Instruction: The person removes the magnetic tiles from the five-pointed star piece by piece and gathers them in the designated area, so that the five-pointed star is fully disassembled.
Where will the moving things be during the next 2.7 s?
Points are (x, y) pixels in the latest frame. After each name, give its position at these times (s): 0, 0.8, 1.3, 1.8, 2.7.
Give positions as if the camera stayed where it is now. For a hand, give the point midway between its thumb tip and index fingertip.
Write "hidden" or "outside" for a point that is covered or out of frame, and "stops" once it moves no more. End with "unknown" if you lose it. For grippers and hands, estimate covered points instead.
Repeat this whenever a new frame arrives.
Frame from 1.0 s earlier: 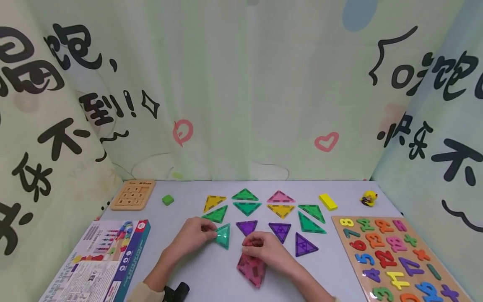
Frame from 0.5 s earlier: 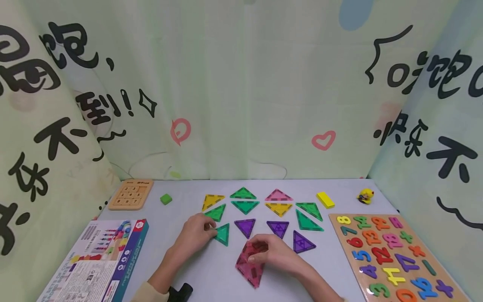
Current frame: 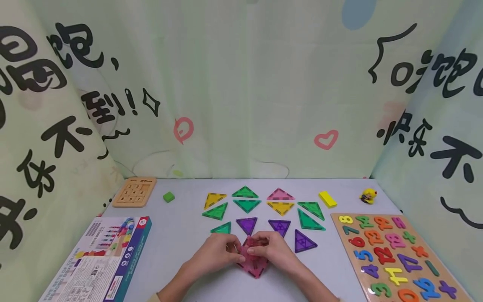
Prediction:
pink triangular magnetic tile: (250, 265) (217, 249) (179, 225) (184, 220) (178, 223)
cluster of pink magnetic tiles: (254, 256) (246, 261) (245, 262) (245, 261) (237, 258)
left hand: (249, 255) (228, 238) (189, 216) (198, 216) (237, 256)

